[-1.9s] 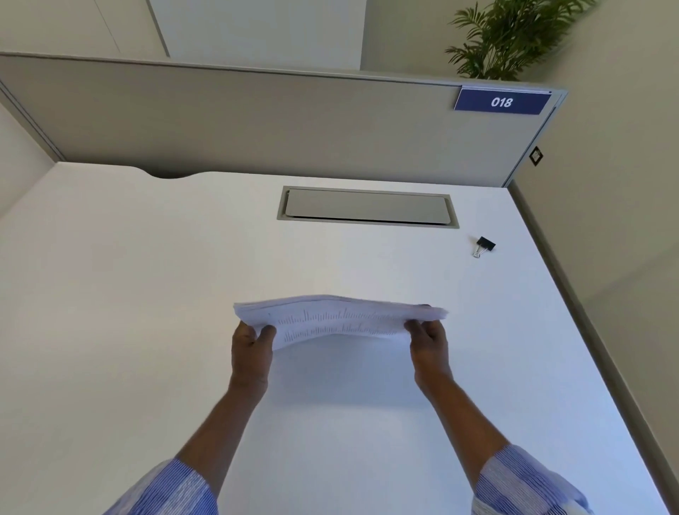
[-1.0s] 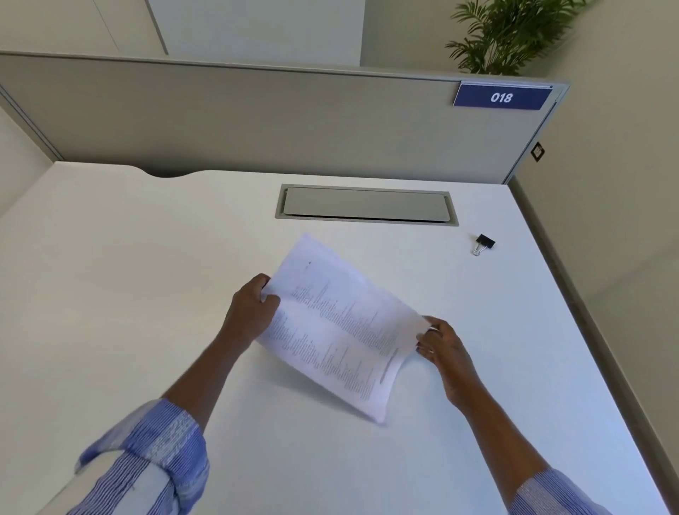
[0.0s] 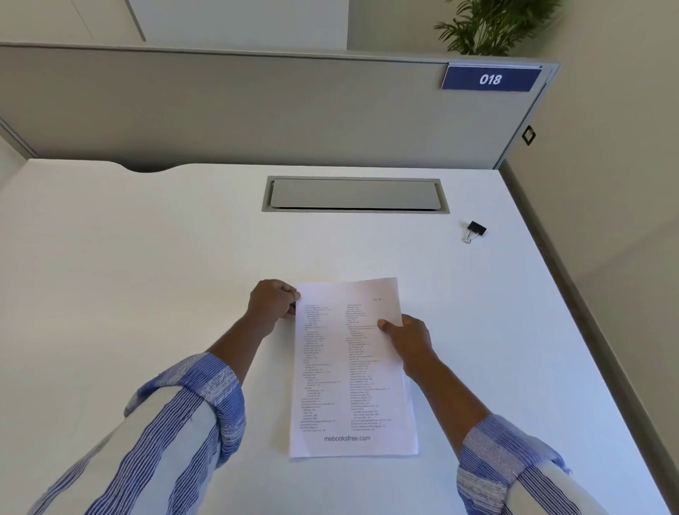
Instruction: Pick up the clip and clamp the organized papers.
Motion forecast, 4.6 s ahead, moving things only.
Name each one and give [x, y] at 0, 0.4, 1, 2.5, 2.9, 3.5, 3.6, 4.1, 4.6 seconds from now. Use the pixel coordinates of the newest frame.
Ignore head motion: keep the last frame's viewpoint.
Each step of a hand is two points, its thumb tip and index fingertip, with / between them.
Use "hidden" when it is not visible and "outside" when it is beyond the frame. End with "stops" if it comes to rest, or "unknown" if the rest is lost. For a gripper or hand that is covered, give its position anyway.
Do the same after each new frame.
black binder clip: [475, 229] [475, 229] [475, 229] [373, 292] [345, 299] [313, 324] [308, 328] [304, 340] [300, 349]
left hand: [295, 299]/[296, 301] [295, 316]/[296, 320] [285, 317]/[275, 293] [297, 307]/[291, 290] [336, 311]/[342, 308] [309, 343]/[308, 340] [305, 346]/[303, 346] [290, 349]/[290, 357] [274, 331]/[281, 332]
right hand: [381, 323]/[382, 321] [382, 321]/[389, 321] [429, 294]/[443, 280] [378, 297]/[372, 286] [352, 311]/[347, 289] [319, 336]/[318, 300] [318, 344]/[316, 303] [337, 352]/[315, 313] [335, 346]/[323, 328]

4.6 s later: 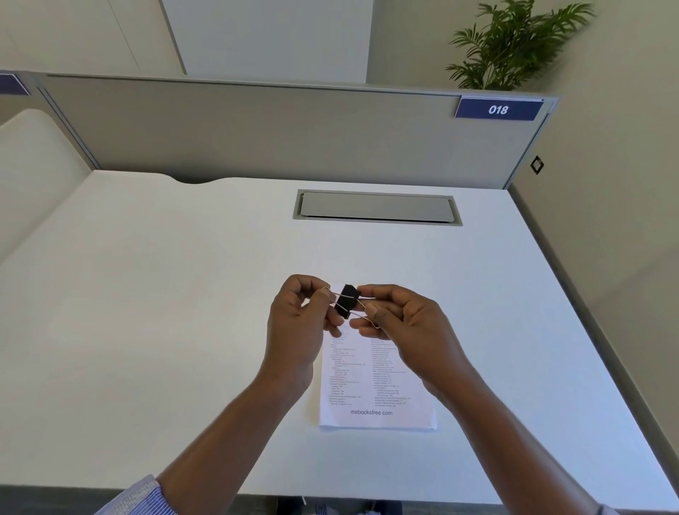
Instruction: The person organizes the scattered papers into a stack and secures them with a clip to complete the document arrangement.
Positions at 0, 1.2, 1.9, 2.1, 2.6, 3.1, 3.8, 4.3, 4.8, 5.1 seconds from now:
stack of printed papers: [373, 355] [373, 355] [373, 355] [373, 355] [373, 355] [373, 355] [370, 356] [344, 363] [332, 359] [336, 357]
black binder clip: [347, 301] [367, 302] [374, 329] [375, 339] [377, 341] [376, 341] [376, 340] [385, 287] [385, 293] [383, 298]
left hand: [321, 295]/[328, 295] [359, 315]/[372, 316] [350, 325]/[338, 314] [351, 324]/[335, 295] [350, 326]/[335, 290] [351, 320]/[335, 283] [324, 305]/[324, 308] [339, 292]/[338, 296] [345, 292]/[348, 297] [348, 291]/[352, 296]
right hand: [372, 306]/[361, 293] [371, 306]/[378, 304] [382, 327]/[375, 336] [380, 339]/[377, 346] [381, 342]/[379, 349] [380, 343]/[380, 348] [382, 344]/[380, 347] [390, 293]/[397, 291] [392, 292]/[401, 296] [389, 295]/[398, 300]

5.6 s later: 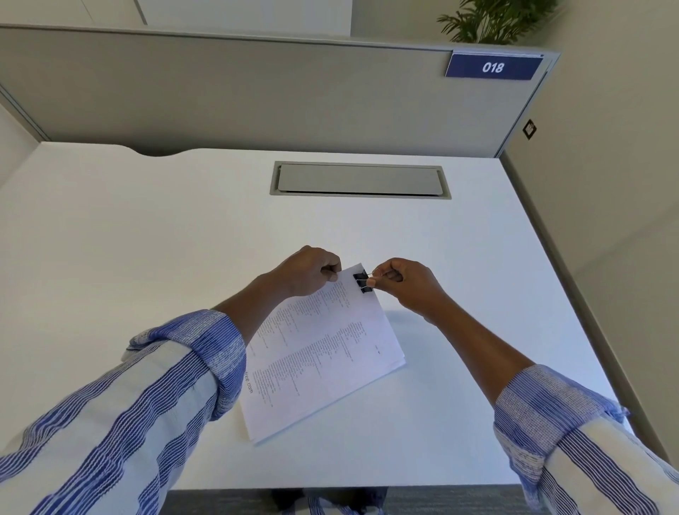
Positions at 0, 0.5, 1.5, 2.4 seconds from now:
stack of printed papers: [315, 346] [312, 346] [280, 284] [215, 226]
black binder clip: [363, 281] [345, 266] [258, 219] [200, 178]
left hand: [328, 274]/[331, 280] [315, 270]/[314, 275] [239, 316]/[249, 305] [181, 254]/[188, 244]
right hand: [368, 281]/[376, 280] [391, 253]/[386, 267] [320, 277]/[317, 270] [258, 257]/[263, 253]

